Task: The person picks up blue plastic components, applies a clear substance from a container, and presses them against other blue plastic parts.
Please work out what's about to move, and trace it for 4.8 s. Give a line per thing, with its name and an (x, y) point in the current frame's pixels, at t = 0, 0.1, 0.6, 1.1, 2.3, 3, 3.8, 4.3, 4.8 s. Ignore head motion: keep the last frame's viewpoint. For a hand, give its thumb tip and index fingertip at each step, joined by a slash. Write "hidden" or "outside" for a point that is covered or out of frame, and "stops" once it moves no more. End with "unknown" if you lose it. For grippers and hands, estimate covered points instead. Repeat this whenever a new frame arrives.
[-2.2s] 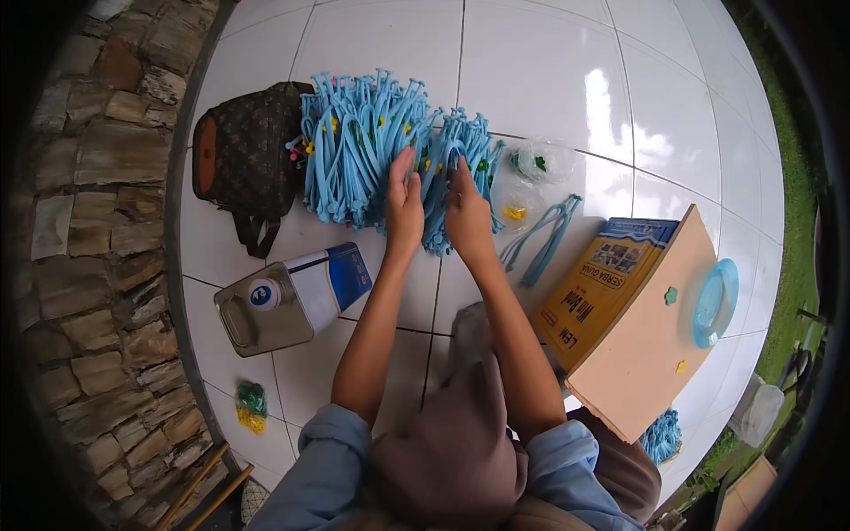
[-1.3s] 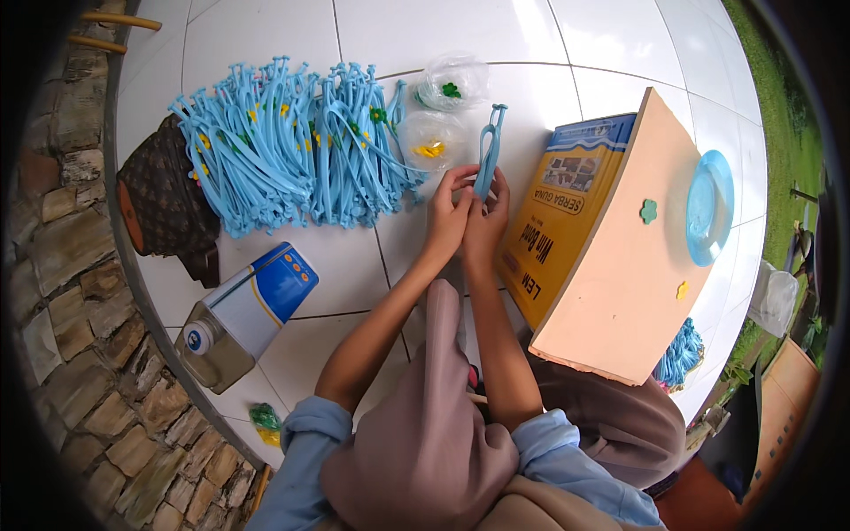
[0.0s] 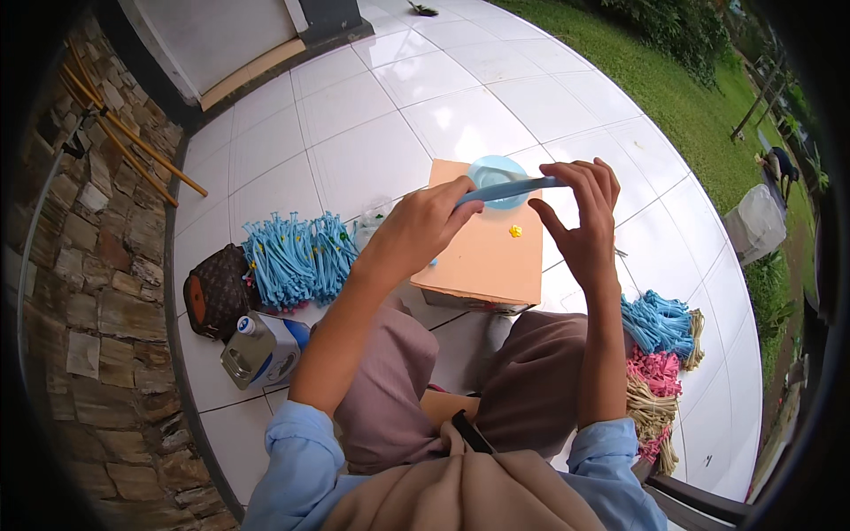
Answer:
pair of light blue sandal straps: (494, 192) (494, 180) (489, 190) (441, 199) (458, 209) (460, 191) (451, 168) (451, 163) (477, 166)
yellow flower ornament: (515, 231) (515, 231) (515, 231) (515, 231) (515, 231) (519, 235) (492, 188) (496, 180) (490, 172)
left hand: (483, 213)/(475, 206) (479, 201)/(469, 195) (471, 207)/(462, 197) (423, 149)/(428, 173) (464, 216)/(447, 211) (470, 196)/(450, 203) (484, 190)/(450, 192) (478, 175)/(453, 185) (474, 183)/(462, 184)
right hand: (535, 203)/(547, 172) (546, 186)/(600, 138) (550, 178)/(580, 143) (570, 175)/(604, 141) (537, 180)/(537, 166) (517, 239)/(521, 224) (488, 207)/(497, 170) (504, 190)/(532, 154) (504, 174)/(533, 155)

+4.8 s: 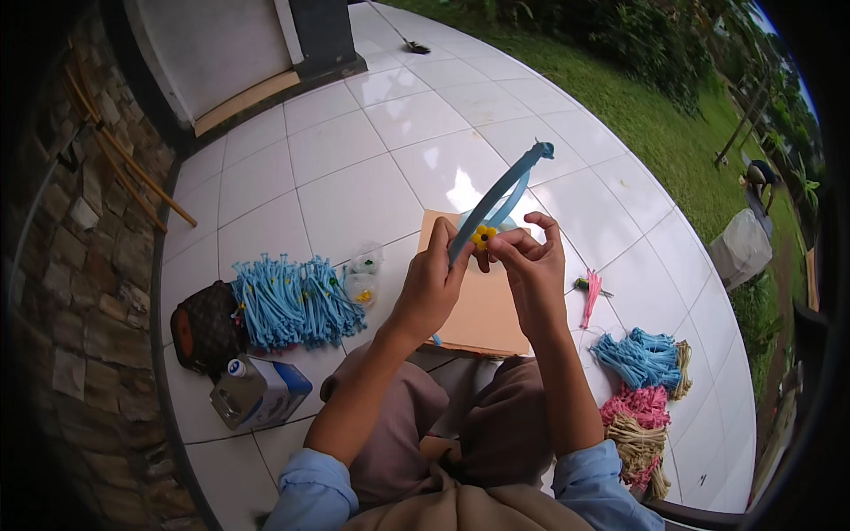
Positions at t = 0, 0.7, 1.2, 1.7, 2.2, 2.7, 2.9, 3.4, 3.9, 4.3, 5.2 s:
pair of light blue sandal straps: (469, 228) (484, 242) (479, 233) (460, 241) (473, 254) (447, 211) (400, 192) (391, 223) (440, 239) (433, 240) (447, 242)
yellow flower ornament: (483, 238) (487, 233) (500, 233) (460, 252) (469, 263) (460, 215) (412, 212) hidden hidden hidden hidden
left hand: (466, 246)/(454, 246) (475, 252)/(465, 250) (484, 251)/(475, 258) (449, 261)/(438, 265) (457, 270)/(442, 273) (381, 224)/(393, 194) (371, 209)/(370, 177) (356, 239)/(342, 204) (411, 246)/(414, 225) (402, 243)/(394, 240) (423, 249)/(412, 269)
right hand: (496, 240)/(525, 217) (497, 233)/(534, 211) (494, 230)/(548, 195) (557, 211)/(608, 193) (556, 217)/(602, 189) (538, 224)/(561, 201) (502, 231)/(511, 203) (442, 262)/(444, 226) (480, 246)/(460, 234) (517, 221)/(496, 218) (485, 238)/(526, 188)

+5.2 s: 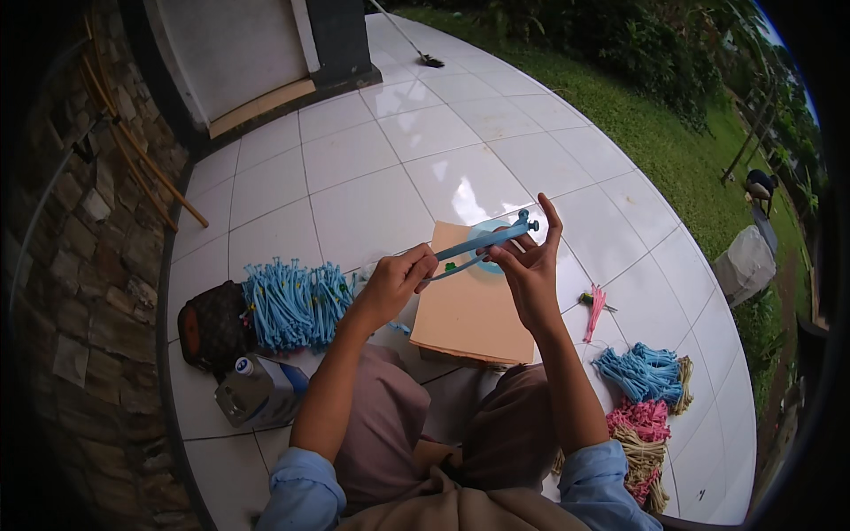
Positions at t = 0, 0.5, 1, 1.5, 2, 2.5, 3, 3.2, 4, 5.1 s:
pair of light blue sandal straps: (458, 251) (384, 248) (381, 235) (389, 245) (400, 240) (431, 229) (457, 223) (458, 224) (457, 239) (343, 256)
yellow flower ornament: hidden (392, 305) hidden hidden hidden hidden hidden hidden hidden (347, 261)
green flower ornament: (450, 267) (450, 267) (445, 261) (440, 255) (442, 256) (459, 234) (452, 231) (452, 232) hidden hidden
left hand: (435, 257)/(424, 276) (360, 216)/(380, 235) (383, 226)/(387, 251) (421, 243)/(395, 256) (435, 248)/(405, 252) (422, 232)/(426, 255) (439, 242)/(441, 248) (442, 244)/(442, 250) (447, 246)/(454, 267) (323, 215)/(319, 203)
right hand: (494, 248)/(534, 202) (474, 259)/(486, 241) (460, 274)/(445, 260) (444, 264)/(442, 216) (451, 268)/(437, 230) (463, 237)/(496, 192) (457, 234)/(482, 207) (457, 233)/(490, 204) (461, 221)/(517, 184) (334, 287)/(345, 253)

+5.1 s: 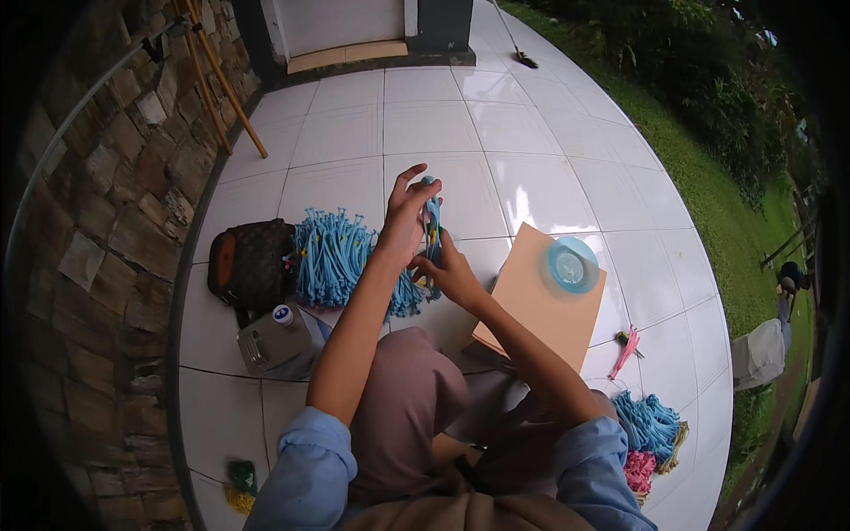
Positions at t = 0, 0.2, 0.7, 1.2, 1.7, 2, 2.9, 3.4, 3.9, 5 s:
pair of light blue sandal straps: (433, 232) (410, 260) (388, 267) hidden hidden hidden hidden hidden hidden hidden
yellow flower ornament: (436, 239) (412, 258) hidden hidden hidden hidden hidden hidden hidden hidden
bundle of light blue straps: hidden hidden hidden hidden hidden (658, 456) (644, 416) (641, 417) (623, 396) (623, 376)
left hand: (430, 185)/(423, 171) (403, 253)/(398, 244) (375, 276)/(369, 264) (386, 293)/(377, 266) (509, 256)/(512, 239) (612, 367)/(619, 355) (613, 419)/(635, 408) (596, 413)/(629, 395) (580, 411)/(610, 390) (584, 378)/(592, 389)
right hand: (413, 261)/(430, 229) (399, 275)/(410, 266) (392, 282)/(403, 261) (391, 308)/(397, 289) (480, 293)/(480, 279) (602, 373)/(608, 364) (610, 424)/(643, 410) (609, 425)/(625, 413) (608, 407)/(632, 399) (609, 391)/(611, 396)

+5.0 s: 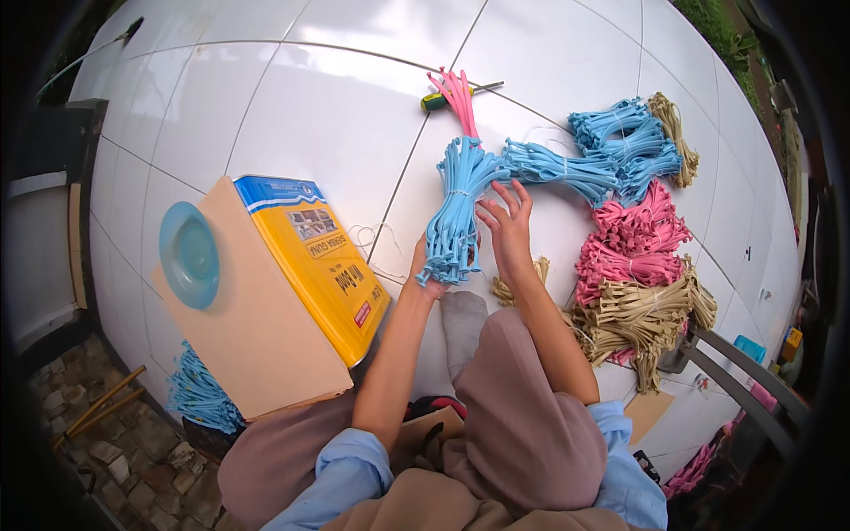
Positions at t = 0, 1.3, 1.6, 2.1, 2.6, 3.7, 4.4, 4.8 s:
bundle of light blue straps: (460, 206) (505, 281) hidden hidden hidden outside outside outside
thin white string: (460, 194) (498, 171) hidden hidden (102, 296) outside (443, 448) (601, 194)
left hand: (438, 216)/(467, 212) (470, 155)/(438, 86) unknown
right hand: (491, 198)/(510, 181) (531, 215)/(580, 138) unknown

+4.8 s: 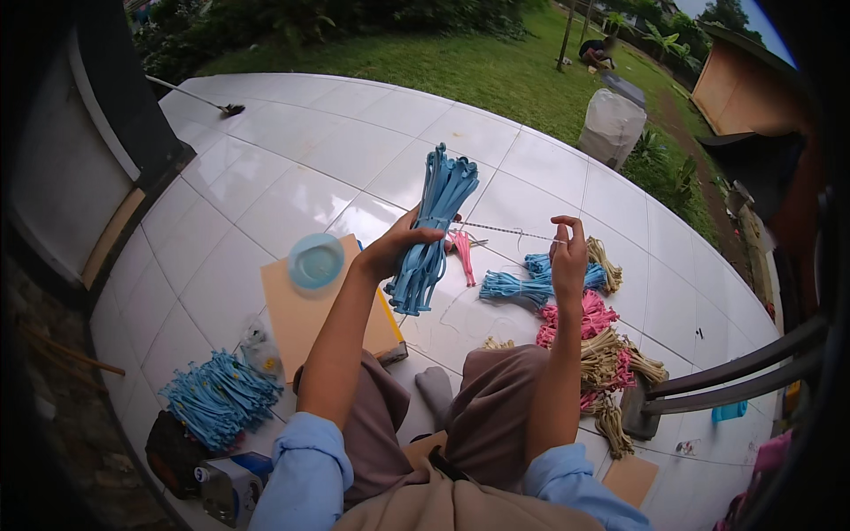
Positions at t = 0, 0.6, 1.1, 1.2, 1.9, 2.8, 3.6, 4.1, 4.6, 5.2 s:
bundle of light blue straps: (432, 230) (415, 254) (446, 241) (444, 247) (427, 296) (404, 307) stops
thin white string: (507, 231) (550, 276) hidden hidden hidden hidden hidden hidden hidden hidden
small bunch of light blue straps: hidden hidden hidden hidden (451, 276) (395, 181) (392, 236) (419, 259) (345, 236) (365, 230)
left hand: (444, 235)/(452, 215) (433, 253)/(412, 229) (459, 234)/(438, 211) (447, 232)/(430, 220) (433, 289)/(423, 283) (394, 202)/(399, 179) (410, 239)/(394, 228) (393, 247)/(412, 263) (339, 197)/(347, 225) (350, 200)/(361, 190)
right hand: (549, 231)/(547, 224) (558, 264)/(557, 260) (475, 254)/(488, 233) (446, 261)/(455, 247) (467, 285)/(462, 279) (473, 206)/(453, 168) (397, 244)/(405, 184) (438, 258)/(401, 219) (454, 218)/(466, 201) (386, 273)/(388, 216)

